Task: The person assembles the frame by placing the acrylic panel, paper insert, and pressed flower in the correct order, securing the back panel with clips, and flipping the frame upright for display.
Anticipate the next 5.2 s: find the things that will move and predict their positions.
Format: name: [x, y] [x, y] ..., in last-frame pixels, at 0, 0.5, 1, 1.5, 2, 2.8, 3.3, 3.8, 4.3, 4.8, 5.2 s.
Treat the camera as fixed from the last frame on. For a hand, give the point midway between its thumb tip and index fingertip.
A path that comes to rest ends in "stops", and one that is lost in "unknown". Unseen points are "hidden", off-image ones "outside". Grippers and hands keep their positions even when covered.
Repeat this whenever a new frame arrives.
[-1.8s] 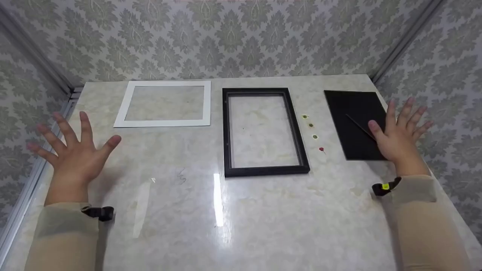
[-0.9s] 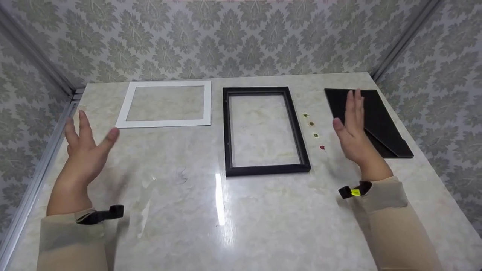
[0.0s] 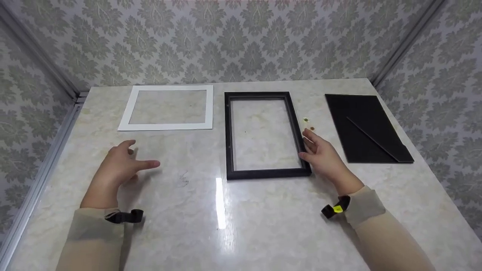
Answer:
clear acrylic panel: [185, 187] [185, 187] [185, 186] [185, 186] [183, 183] [193, 142] [229, 135] [249, 132] [258, 133] stops
left hand: [142, 150] [154, 168] [158, 170] [156, 168] [146, 157] [158, 126] [190, 117] [214, 118] [221, 115] [223, 115] [224, 121]
right hand: [298, 139] [297, 143] [296, 143] [297, 143] [297, 147] stops

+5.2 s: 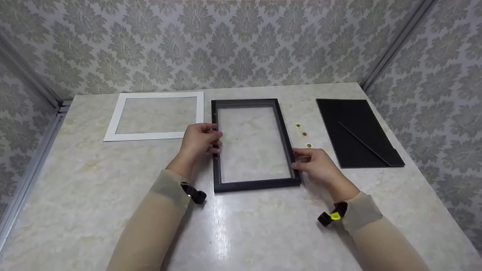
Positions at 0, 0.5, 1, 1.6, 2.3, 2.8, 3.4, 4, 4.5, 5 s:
white paper mat insert: [157, 115] [157, 115] [157, 115] [157, 115] [157, 115] [157, 115] [154, 113] [148, 108] [159, 96] [197, 116]
left hand: [216, 128] [216, 133] [215, 134] [190, 119] [114, 116] [120, 137] [112, 133] [98, 123] [105, 116] [136, 106]

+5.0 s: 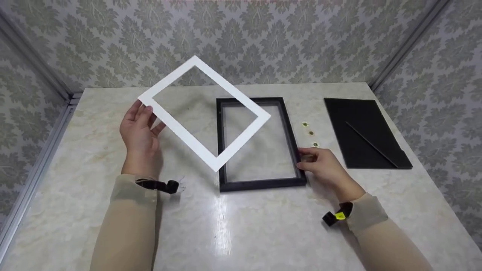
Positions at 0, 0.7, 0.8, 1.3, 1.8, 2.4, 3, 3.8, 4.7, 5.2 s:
white paper mat insert: [205, 111] [242, 132] [245, 135] [257, 137] stops
left hand: [145, 100] [194, 99] [199, 99] [215, 105] [218, 114] [218, 118] [222, 140] [224, 140] [226, 159] [224, 157]
right hand: [291, 155] [292, 157] [292, 156] [293, 156] [293, 156] [292, 155] [293, 156] [291, 156] [313, 138] [327, 128]

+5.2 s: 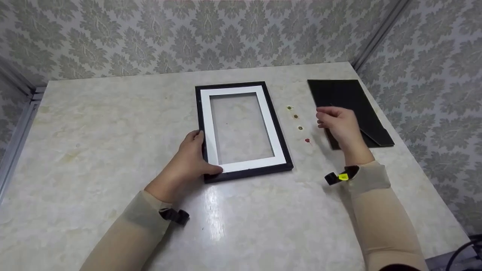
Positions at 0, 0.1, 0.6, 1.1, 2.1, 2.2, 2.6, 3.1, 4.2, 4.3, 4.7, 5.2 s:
small red pressed flower: [307, 141] [307, 141] [307, 141] [308, 140] [302, 126] [298, 122] [272, 103] [252, 94] [246, 100] stops
right hand: [311, 111] [310, 117] [306, 144] [308, 145] [301, 129] [296, 123] [271, 105] [254, 97] [265, 100] [270, 99] [290, 100] [300, 113]

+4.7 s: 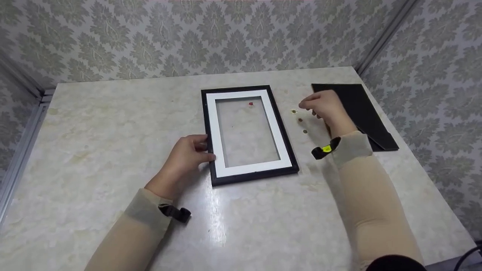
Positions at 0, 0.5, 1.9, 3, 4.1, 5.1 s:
white pressed daisy: [305, 131] [305, 131] [305, 131] [287, 108] [231, 105] [231, 108]
right hand: [294, 104] [304, 116] [301, 131] [282, 107] [228, 105] [241, 97]

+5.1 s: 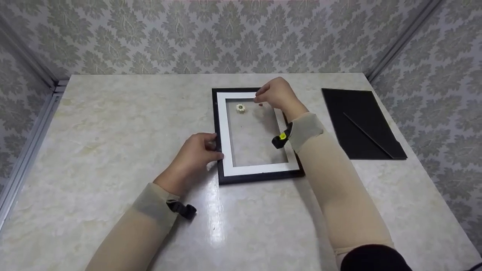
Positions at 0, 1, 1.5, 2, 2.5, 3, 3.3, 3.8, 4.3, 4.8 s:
yellow pressed flower with brown center: [309, 124] [309, 124] [309, 124] [309, 124] [309, 123] [308, 123] [308, 123] [301, 114] [272, 126] [262, 135]
right hand: [251, 97] [305, 103] [308, 114] [304, 121] [304, 121] [304, 123] [304, 121] [295, 112] [267, 124] [258, 131]

